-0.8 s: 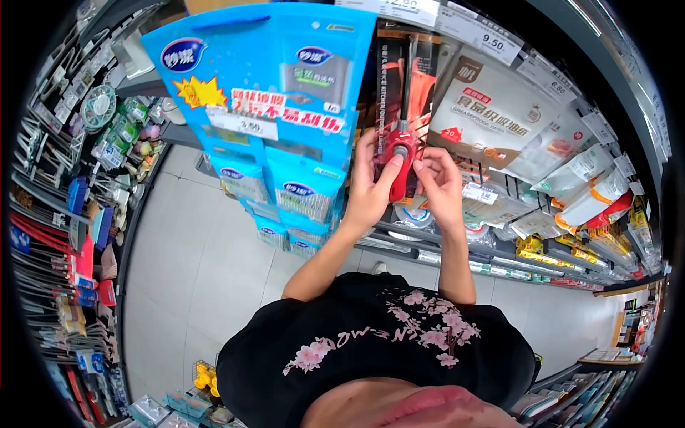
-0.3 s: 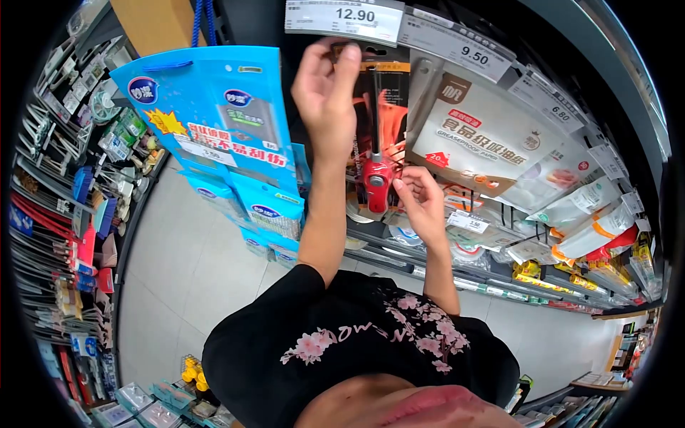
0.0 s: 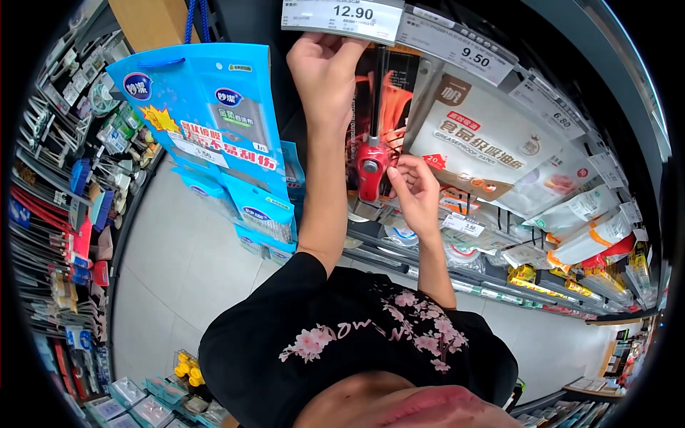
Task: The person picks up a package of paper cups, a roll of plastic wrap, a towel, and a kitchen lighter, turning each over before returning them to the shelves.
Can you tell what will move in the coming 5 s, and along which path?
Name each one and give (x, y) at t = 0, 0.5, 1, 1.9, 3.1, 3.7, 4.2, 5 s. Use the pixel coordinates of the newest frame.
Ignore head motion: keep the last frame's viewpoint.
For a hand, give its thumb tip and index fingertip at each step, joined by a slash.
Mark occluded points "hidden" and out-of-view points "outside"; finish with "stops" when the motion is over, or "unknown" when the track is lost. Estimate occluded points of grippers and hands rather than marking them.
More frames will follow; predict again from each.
red kitchen lighter in black and orange package: (375, 136) (361, 134) (354, 137) (335, 116) hidden (545, 325) hidden hidden
left hand: (364, 30)/(357, 15) (339, 28)/(329, 15) (334, 16)/(335, 8) (357, 178)/(340, 147) (381, 250)/(387, 216) (478, 405)/(516, 363) (502, 422)/(524, 406) (560, 397)/(567, 394)
right hand: (391, 171)/(392, 162) (378, 170)/(380, 163) (373, 177)/(375, 169) (362, 146)/(363, 145) (386, 249)/(399, 212) (479, 406)/(521, 370) unknown

